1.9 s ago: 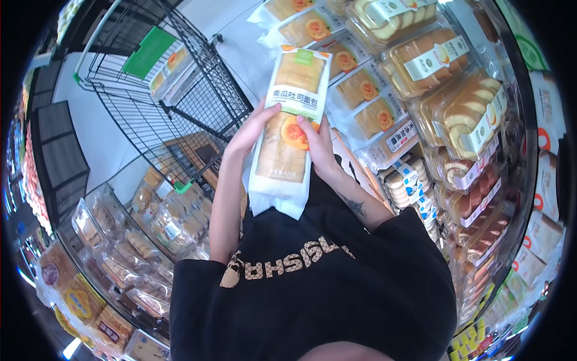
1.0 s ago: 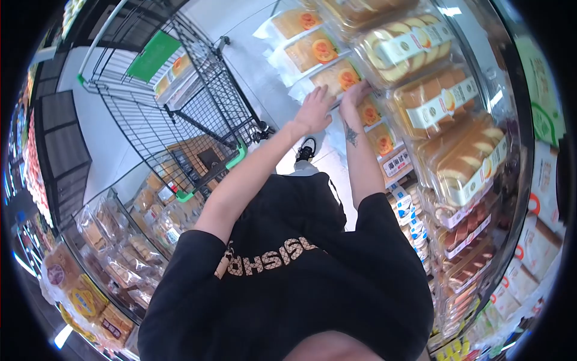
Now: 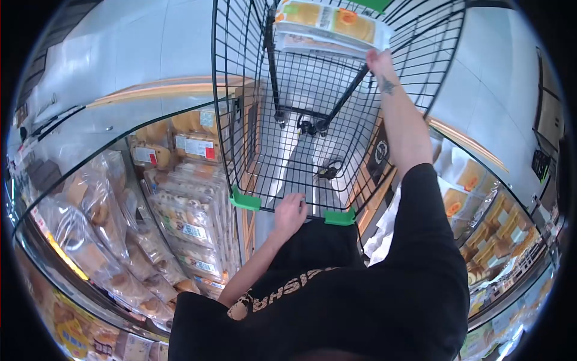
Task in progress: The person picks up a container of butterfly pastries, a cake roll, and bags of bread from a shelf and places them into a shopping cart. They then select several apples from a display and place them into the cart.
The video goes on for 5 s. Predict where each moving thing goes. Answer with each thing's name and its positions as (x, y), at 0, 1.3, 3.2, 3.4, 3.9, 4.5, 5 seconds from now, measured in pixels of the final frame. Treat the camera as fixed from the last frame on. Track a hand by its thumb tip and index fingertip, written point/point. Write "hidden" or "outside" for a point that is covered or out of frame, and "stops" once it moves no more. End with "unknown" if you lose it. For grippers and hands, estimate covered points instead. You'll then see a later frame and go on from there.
pumpkin toast bread bag: (330, 21) (455, 305) (402, 314) (404, 317) (398, 318) (404, 314) (369, 356)
black wire shopping cart with green trim: (311, 99) (324, 158) stops
left hand: (303, 203)/(303, 197) (347, 254)/(340, 202) (395, 339)/(411, 318) (384, 350)/(404, 326) (379, 347)/(393, 322) (360, 319)/(381, 295) (371, 360)/(391, 348)
right hand: (384, 46)/(376, 45) (440, 331)/(430, 329) (382, 333)/(396, 320) (385, 336)/(402, 314) (415, 334)/(421, 319) (381, 353)/(416, 343) outside

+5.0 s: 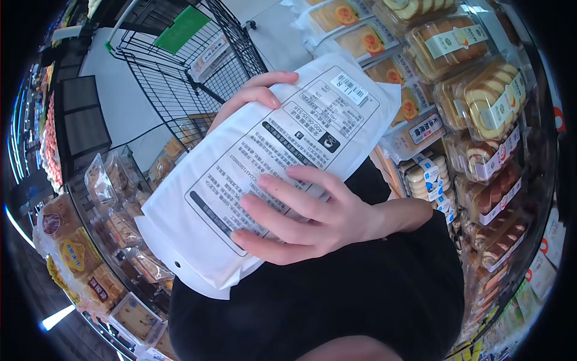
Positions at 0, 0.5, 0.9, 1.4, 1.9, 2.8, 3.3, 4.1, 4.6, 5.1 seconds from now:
pumpkin toast bread bag: (275, 162) (239, 142) (327, 99) (391, 112) (389, 76) (384, 72) stops
white sugar-free toast bread bag: (209, 55) (209, 55) (209, 55) (209, 55) (209, 55) (209, 55) (209, 55) (213, 54) (163, 48) (181, 43)
black wire shopping cart with green trim: (185, 79) (185, 79) (185, 79) (185, 79) (185, 79) (185, 79) (193, 76) (201, 80) (189, 71) (168, 77)
left hand: (249, 152)/(276, 100) (265, 154)/(277, 125) (317, 105)/(320, 100) (391, 109)/(379, 100) (354, 71)/(366, 81) (233, 82)/(244, 78) (223, 130)/(221, 128) (222, 128)/(221, 124) (221, 127)/(221, 124) (199, 91)/(203, 60)
right hand: (260, 233)/(239, 231) (246, 152)/(234, 89) (326, 74)/(342, 58) (406, 109)/(399, 106) (414, 74)/(408, 70) (283, 72)/(289, 67) (235, 37)/(237, 41) (241, 38)/(239, 39) (168, 47)/(169, 51) (167, 5)/(160, 13)

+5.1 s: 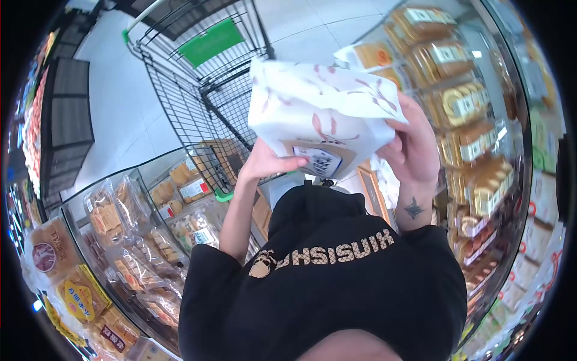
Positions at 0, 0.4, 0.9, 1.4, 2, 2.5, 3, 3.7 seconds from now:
white sugar-free toast bread bag: (323, 117) (393, 175) (367, 185) (368, 195) (317, 159) (345, 163) (345, 177) (408, 206)
left hand: (305, 165)/(303, 124) (362, 180)/(366, 151) (328, 176)/(342, 157) (350, 244)/(353, 202) (299, 184)/(300, 167) (327, 171)/(334, 157) (338, 173)/(359, 168) (408, 212)/(405, 192)
right hand: (387, 105)/(358, 95) (459, 130)/(454, 154) (432, 208)/(406, 186) (412, 212)/(395, 180) (360, 143)/(340, 128) (361, 223)/(399, 168) (361, 250)/(399, 212) (412, 216)/(416, 203)

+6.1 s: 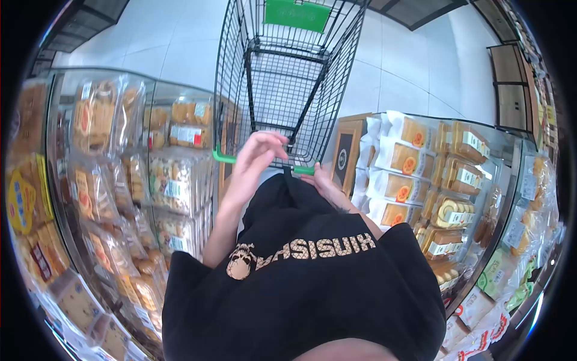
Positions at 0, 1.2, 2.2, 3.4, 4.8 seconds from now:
black wire shopping cart with green trim: (284, 86) (344, 3) outside outside outside
left hand: (265, 170)/(268, 162) (282, 94)/(272, 90) (329, 57)/(328, 55) (363, 23)/(355, 22) (422, 54)/(419, 51)
right hand: (316, 161)/(317, 163) (331, 81)/(337, 72) (356, 42)/(355, 45) (410, 26)/(406, 25) (425, 37)/(422, 36)

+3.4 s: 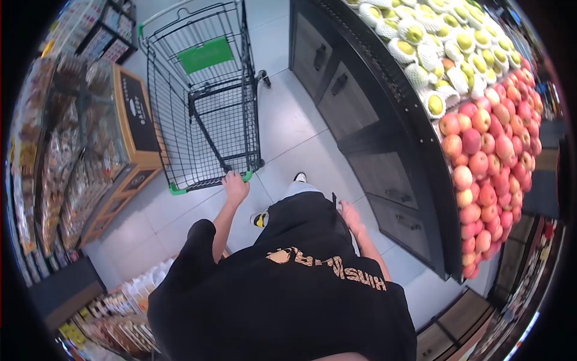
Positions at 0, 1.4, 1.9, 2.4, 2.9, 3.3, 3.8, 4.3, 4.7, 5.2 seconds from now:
black wire shopping cart with green trim: (206, 108) (280, 188) (292, 228) (308, 249) (328, 274) (343, 276) (369, 283) (406, 298) (409, 308) (417, 306)
left hand: (245, 184)/(239, 177) (319, 251)/(320, 245) (329, 276)/(326, 273) (323, 278)/(317, 276) (335, 292)/(330, 286) (353, 296)/(348, 297) (382, 294)/(382, 294) (419, 289)/(415, 289) (425, 295)/(423, 292) (436, 290)/(434, 287)
right hand: (339, 210)/(341, 203) (346, 237)/(346, 232) (348, 267)/(347, 259) (379, 298)/(379, 292) (370, 326)/(368, 325) (406, 307)/(404, 306) (432, 290)/(431, 290) (461, 275)/(461, 274) (474, 262)/(473, 261) (481, 239)/(480, 237)

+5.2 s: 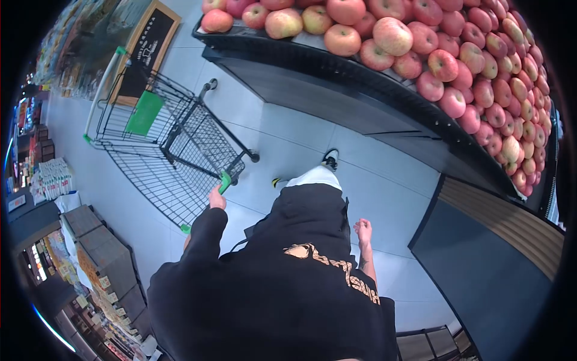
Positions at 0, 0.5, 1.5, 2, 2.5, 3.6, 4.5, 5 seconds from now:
black wire shopping cart with green trim: (170, 149) (186, 158) (306, 232) (334, 220) (356, 229) (353, 191) (370, 195) (391, 215)
left hand: (219, 196)/(220, 185) (247, 189)/(248, 185) (360, 201)/(351, 182) (386, 188)/(376, 169) (401, 198)/(395, 182) (416, 185)/(404, 188) (424, 208)/(414, 209) (401, 244)/(390, 256)
right hand: (360, 220)/(360, 218) (385, 223)/(384, 226) (418, 242)/(417, 243) (427, 242)/(425, 242) (429, 241)/(426, 241) (461, 212)/(458, 211) (473, 198)/(470, 198) (440, 204)/(433, 184)

